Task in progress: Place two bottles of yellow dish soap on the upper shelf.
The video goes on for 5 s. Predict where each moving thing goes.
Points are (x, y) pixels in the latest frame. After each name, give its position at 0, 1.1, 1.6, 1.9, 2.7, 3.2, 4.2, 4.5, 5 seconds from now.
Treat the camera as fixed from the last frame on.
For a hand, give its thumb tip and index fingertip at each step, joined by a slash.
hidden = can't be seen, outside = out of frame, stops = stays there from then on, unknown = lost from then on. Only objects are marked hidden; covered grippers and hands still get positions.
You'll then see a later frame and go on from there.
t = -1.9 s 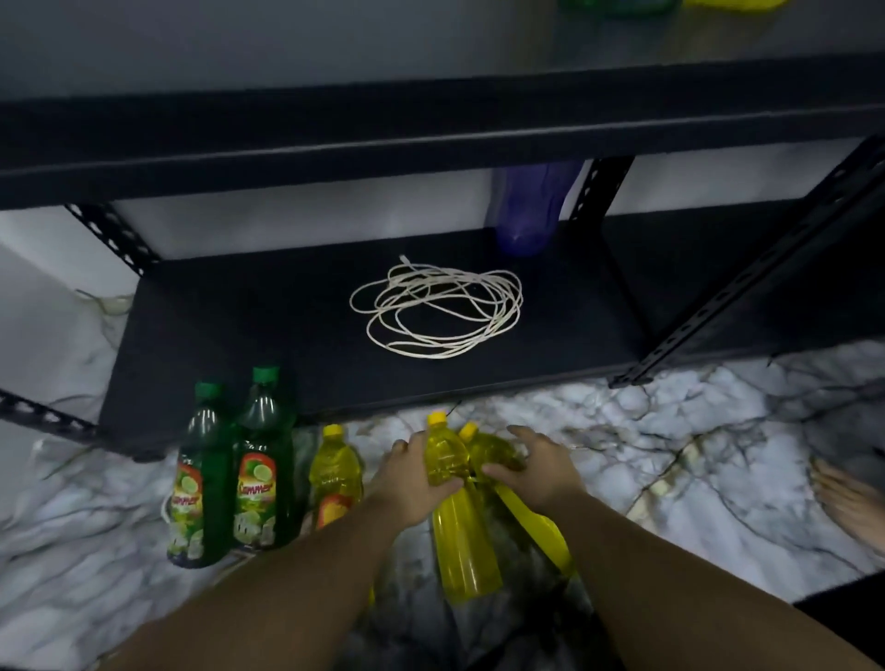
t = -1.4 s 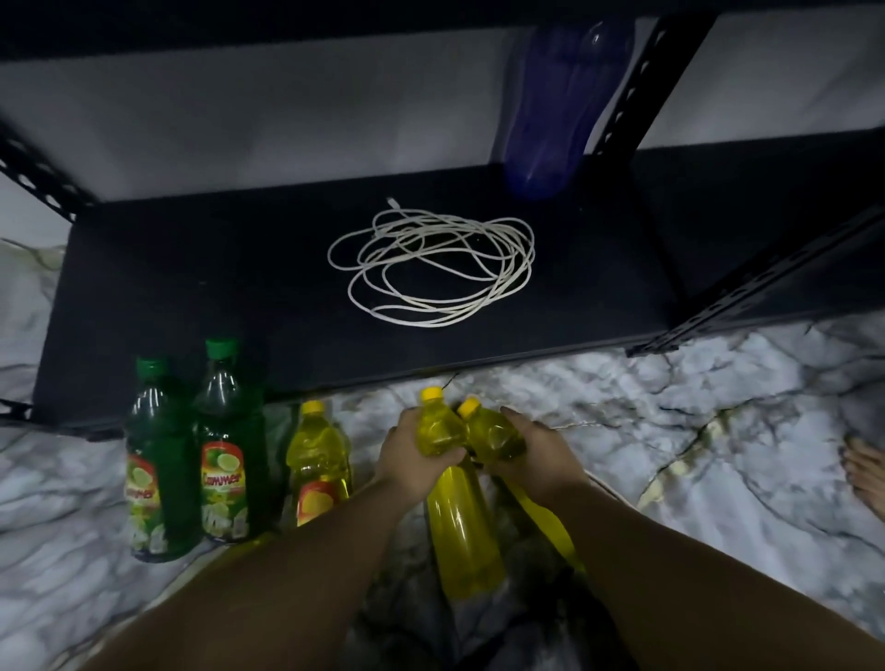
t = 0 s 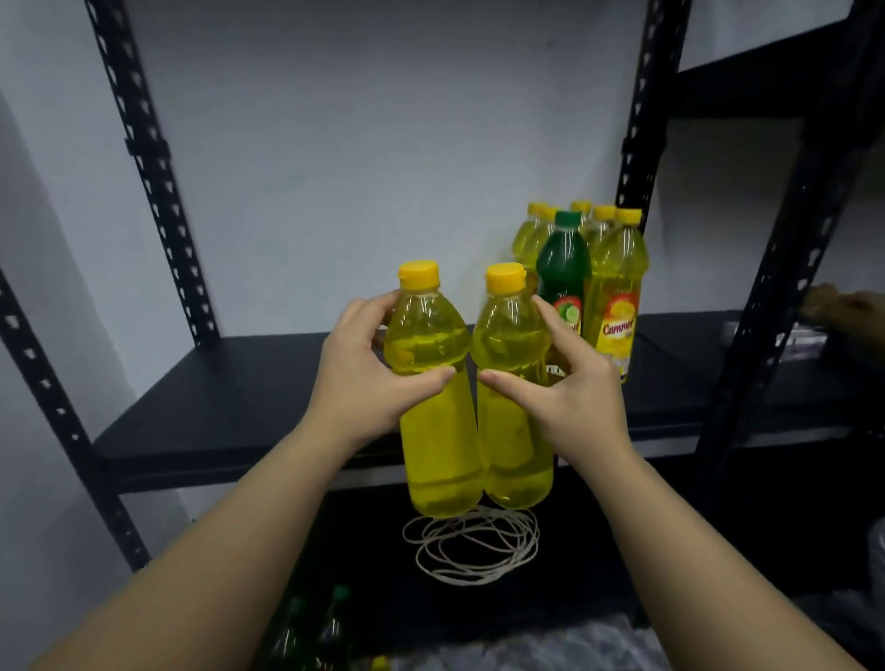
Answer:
yellow dish soap bottle: (434, 394) (401, 315) (396, 318) (394, 321) (402, 319) (404, 319) (377, 311) stops
yellow dish soap bottle: (513, 390) (454, 306) (458, 311) (459, 310) (455, 312) (457, 312) (460, 308) (460, 309) (471, 306)
left hand: (452, 368)/(416, 291) (413, 294)/(378, 248) (424, 363)/(381, 326) (398, 374)/(398, 345) (409, 387)/(391, 338) (417, 386)/(388, 340) (395, 374)/(361, 341) (406, 375)/(380, 362) (474, 376)/(438, 340)
right hand: (486, 375)/(535, 292) (434, 291)/(480, 244) (445, 374)/(483, 328) (446, 379)/(482, 332) (437, 385)/(478, 336) (445, 384)/(483, 335) (440, 382)/(488, 333) (453, 389)/(496, 349) (528, 418)/(545, 395)

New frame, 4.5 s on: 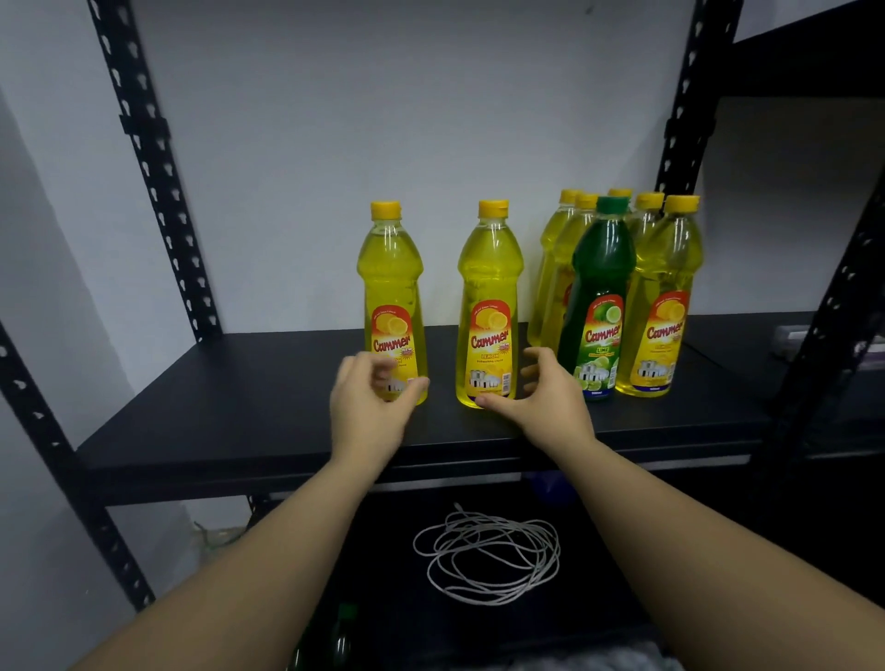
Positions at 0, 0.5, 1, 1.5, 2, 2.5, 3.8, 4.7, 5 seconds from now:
yellow dish soap bottle: (393, 304) (393, 304) (393, 304) (393, 304) (393, 304) (394, 306) (523, 286) (521, 306) (521, 306)
yellow dish soap bottle: (489, 307) (484, 303) (497, 283) (504, 272) (498, 276) stops
left hand: (424, 381)/(395, 365) (499, 382)/(458, 341) (513, 347)/(477, 318) (519, 340)/(483, 313) (470, 412)/(460, 396) (409, 384)/(373, 341) (523, 359)/(497, 328) (359, 607)/(352, 573) (301, 646)/(287, 606)
right hand: (477, 398)/(524, 352) (563, 433)/(579, 406) (545, 422)/(572, 406) (550, 422)/(574, 406) (539, 423)/(561, 412) (492, 415)/(512, 395) (522, 421)/(539, 406) (399, 599)/(409, 583) (352, 651)/(365, 618)

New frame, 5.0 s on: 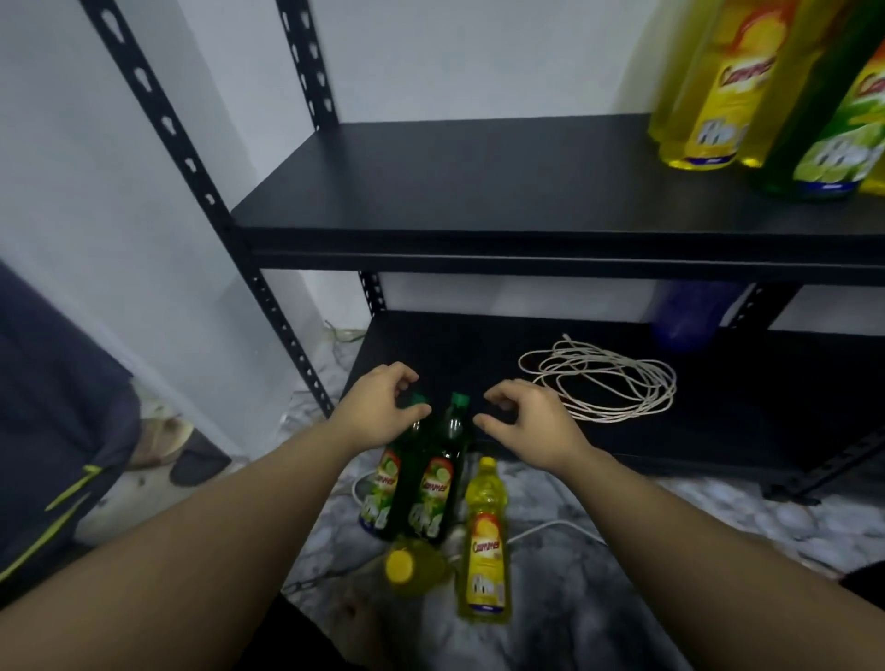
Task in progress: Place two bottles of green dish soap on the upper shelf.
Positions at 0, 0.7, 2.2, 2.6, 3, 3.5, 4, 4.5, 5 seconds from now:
green dish soap bottle: (393, 473) (394, 465) (431, 172) outside outside (558, 26) (543, 55) (497, 49) (496, 44)
green dish soap bottle: (440, 473) (438, 465) (591, 215) outside outside (670, 29) (659, 52) (691, 48) (688, 46)
left hand: (430, 408)/(415, 378) (427, 411)/(416, 412) outside outside outside outside (566, 175)/(516, 98) (521, 150)/(474, 111) (550, 185)/(517, 161)
right hand: (476, 419)/(486, 399) (449, 403)/(461, 410) outside outside outside outside (602, 159)/(690, 42) (653, 145)/(714, 77) (708, 191)/(735, 156)

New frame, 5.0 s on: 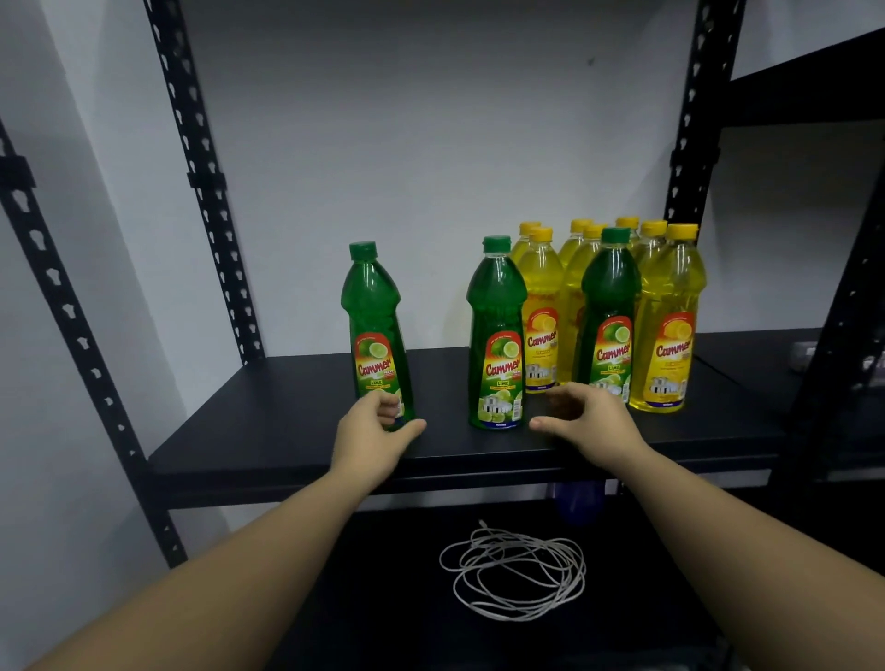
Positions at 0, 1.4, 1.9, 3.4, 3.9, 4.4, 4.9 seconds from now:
green dish soap bottle: (376, 336) (376, 336) (376, 336) (453, 307) (475, 297) stops
green dish soap bottle: (496, 335) (540, 321) (542, 321) stops
left hand: (423, 423)/(400, 405) (546, 396)/(514, 376) (549, 398)/(515, 373) (464, 367)/(436, 343) (486, 353)/(458, 333) (486, 356)/(454, 333) (475, 441)/(460, 410)
right hand: (529, 423)/(545, 393) (562, 443)/(576, 424) (562, 443)/(575, 425) (503, 447)/(517, 424) (502, 448)/(517, 425) stops

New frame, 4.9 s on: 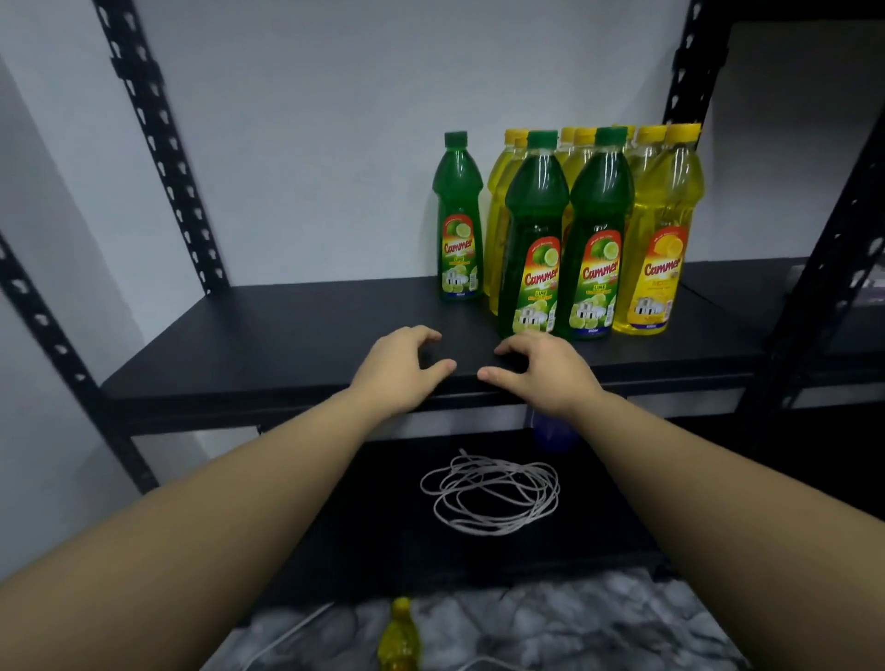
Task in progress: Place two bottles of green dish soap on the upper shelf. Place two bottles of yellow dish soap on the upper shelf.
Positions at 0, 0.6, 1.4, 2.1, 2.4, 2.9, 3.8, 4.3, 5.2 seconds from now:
yellow dish soap bottle: hidden outside outside outside (319, 654) (324, 662) (337, 482) (346, 291) (355, 260)
yellow dish soap bottle: (400, 641) (400, 641) outside outside outside outside (440, 433) (433, 294) (436, 276)
left hand: (453, 363)/(438, 334) (410, 570)/(402, 523) outside (336, 650)/(330, 635) (348, 613)/(342, 611) (343, 616)/(341, 620) (345, 363)/(335, 359) (353, 160)/(349, 161) (373, 240)/(343, 217)
right hand: (477, 375)/(496, 353) (432, 568)/(450, 529) (363, 663)/(381, 617) (365, 665)/(393, 629) outside/(406, 633) outside/(390, 639) (416, 431)/(432, 343) (396, 244)/(441, 155) (403, 258)/(456, 183)

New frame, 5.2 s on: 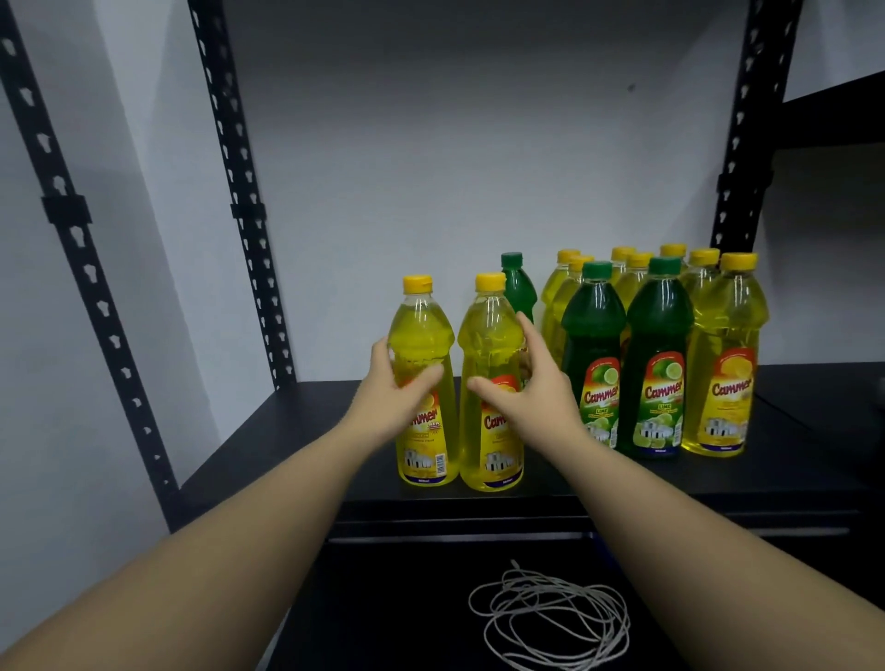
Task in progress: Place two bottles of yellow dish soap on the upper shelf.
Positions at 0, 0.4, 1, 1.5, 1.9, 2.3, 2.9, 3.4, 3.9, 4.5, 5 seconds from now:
yellow dish soap bottle: (423, 385) (419, 384) (416, 384) (370, 370) (336, 348) (330, 338) (329, 336) (331, 344) stops
yellow dish soap bottle: (492, 385) (491, 383) (486, 378) (446, 370) (446, 369) (447, 369) (447, 368) (424, 368) (379, 366) (314, 353) (313, 350)
left hand: (439, 362)/(411, 337) (445, 459)/(405, 386) (441, 467)/(400, 412) (393, 448)/(362, 411) (357, 414)/(333, 396) (349, 397)/(329, 383) (345, 394)/(324, 387) (420, 438)/(408, 413) (400, 437)/(362, 406) (342, 409)/(296, 396) (338, 405)/(304, 393)
right hand: (467, 381)/(516, 310) (470, 461)/(513, 384) (458, 465)/(504, 422) (425, 456)/(464, 410) (428, 453)/(467, 416) (428, 454)/(465, 418) (427, 452)/(465, 414) (430, 460)/(452, 432) (411, 474)/(434, 444) (405, 484)/(431, 448) (406, 483)/(431, 449)

